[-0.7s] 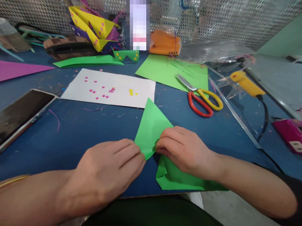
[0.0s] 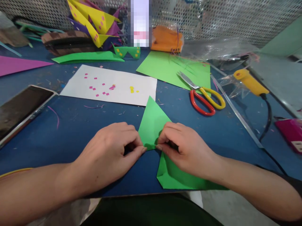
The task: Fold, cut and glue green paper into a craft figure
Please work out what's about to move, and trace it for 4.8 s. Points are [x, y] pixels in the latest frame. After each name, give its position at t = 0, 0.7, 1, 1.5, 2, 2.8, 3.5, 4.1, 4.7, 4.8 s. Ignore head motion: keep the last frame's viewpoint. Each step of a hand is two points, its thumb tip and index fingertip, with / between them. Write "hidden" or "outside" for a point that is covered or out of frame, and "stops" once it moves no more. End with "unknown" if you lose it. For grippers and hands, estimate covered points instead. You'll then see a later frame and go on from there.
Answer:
left hand: [141, 145]/[135, 153] [144, 146]/[141, 154] [137, 162]/[132, 146] [136, 155]/[133, 147] [141, 147]/[139, 152] [144, 147]/[139, 151] [144, 147]/[141, 152] [144, 145]/[142, 153] [144, 143]/[138, 150] [143, 143]/[137, 150]
right hand: [159, 145]/[164, 149] [159, 145]/[163, 150] [158, 145]/[162, 150] [158, 145]/[162, 150] [156, 148]/[160, 149] [156, 147]/[159, 148] [156, 145]/[161, 149] [156, 145]/[158, 149] [158, 145]/[161, 150] [157, 144]/[161, 148]

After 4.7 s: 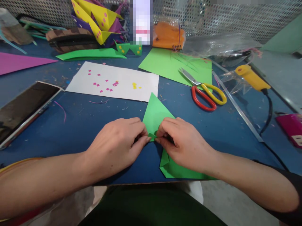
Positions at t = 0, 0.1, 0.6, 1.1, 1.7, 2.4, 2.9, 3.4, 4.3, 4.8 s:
left hand: [146, 136]/[141, 143] [146, 136]/[140, 143] [141, 126]/[137, 133] [150, 157]/[148, 150] [155, 165]/[153, 146] [160, 176]/[158, 144] [155, 164]/[154, 143] [144, 164]/[151, 142] [140, 165]/[147, 141] [146, 167]/[144, 152]
right hand: [160, 138]/[163, 142] [159, 138]/[163, 141] [158, 138]/[162, 140] [157, 137]/[163, 140] [160, 136]/[160, 136] [178, 153]/[161, 141] [175, 156]/[160, 142] [177, 155]/[162, 141] stops

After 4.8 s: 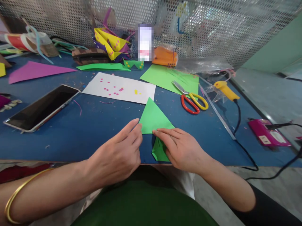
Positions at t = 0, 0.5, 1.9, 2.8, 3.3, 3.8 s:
left hand: [141, 151]/[140, 142] [133, 145]/[143, 134] [144, 140]/[151, 132] [149, 158]/[152, 136] [153, 180]/[157, 147] [153, 184]/[154, 148]
right hand: [166, 143]/[154, 133] [166, 143]/[155, 133] [165, 143]/[155, 132] [168, 161]/[157, 147] [167, 154]/[154, 137] [154, 153]/[148, 132]

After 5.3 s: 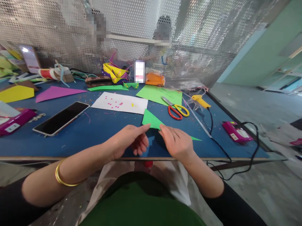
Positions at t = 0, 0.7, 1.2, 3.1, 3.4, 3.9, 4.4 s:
folded green paper: [161, 127] [145, 88] [148, 99] [143, 93] [139, 90] stops
yellow hot glue gun: [201, 101] [201, 101] [201, 101] [210, 81] [175, 97] [166, 104] [167, 103]
left hand: [151, 123]/[149, 141] [146, 94]/[143, 96] [153, 107]/[148, 108] [147, 102]/[144, 103] [142, 98]/[141, 99] stops
right hand: [160, 132]/[158, 127] [160, 99]/[158, 109] [149, 110]/[149, 114] [202, 85]/[200, 84] [170, 102]/[167, 103] [162, 109]/[162, 108] [162, 108]/[163, 108]

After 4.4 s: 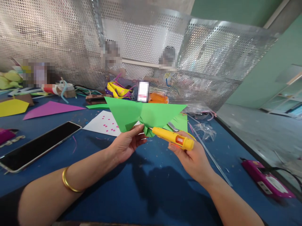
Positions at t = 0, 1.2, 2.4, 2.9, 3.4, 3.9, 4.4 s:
yellow hot glue gun: [175, 138] [175, 139] [177, 140] [209, 122] [206, 127] [206, 129] [207, 130]
left hand: [143, 126]/[142, 126] [144, 126]/[142, 125] [145, 127]/[140, 127] [146, 129]/[141, 128] [148, 133]/[143, 132] [148, 133]/[143, 132] [146, 130]/[141, 129]
right hand: [168, 144]/[169, 142] [168, 143]/[169, 138] [170, 145]/[170, 143] [208, 129]/[211, 125] [203, 130]/[209, 130] [207, 135]/[210, 136] [184, 126]/[184, 127]

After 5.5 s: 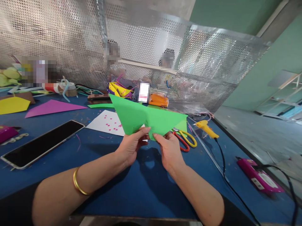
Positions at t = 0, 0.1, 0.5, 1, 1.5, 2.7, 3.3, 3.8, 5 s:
folded green paper: [148, 119] [148, 119] [147, 117] [145, 117] [140, 115] [151, 119] [151, 118] [150, 119] [148, 120]
left hand: [152, 129]/[147, 129] [152, 128]/[145, 128] [150, 128]/[144, 128] [152, 130]/[146, 131] [147, 126]/[141, 128] [155, 134]/[151, 137] [154, 134]/[150, 137] [155, 135]/[151, 139] [154, 133]/[148, 137]
right hand: [153, 134]/[155, 126] [153, 134]/[155, 127] [149, 137]/[152, 130] [149, 137]/[152, 133] [161, 128]/[161, 126] [159, 131]/[160, 128] [158, 130]/[158, 127] [156, 132]/[157, 127] [154, 133]/[155, 130]

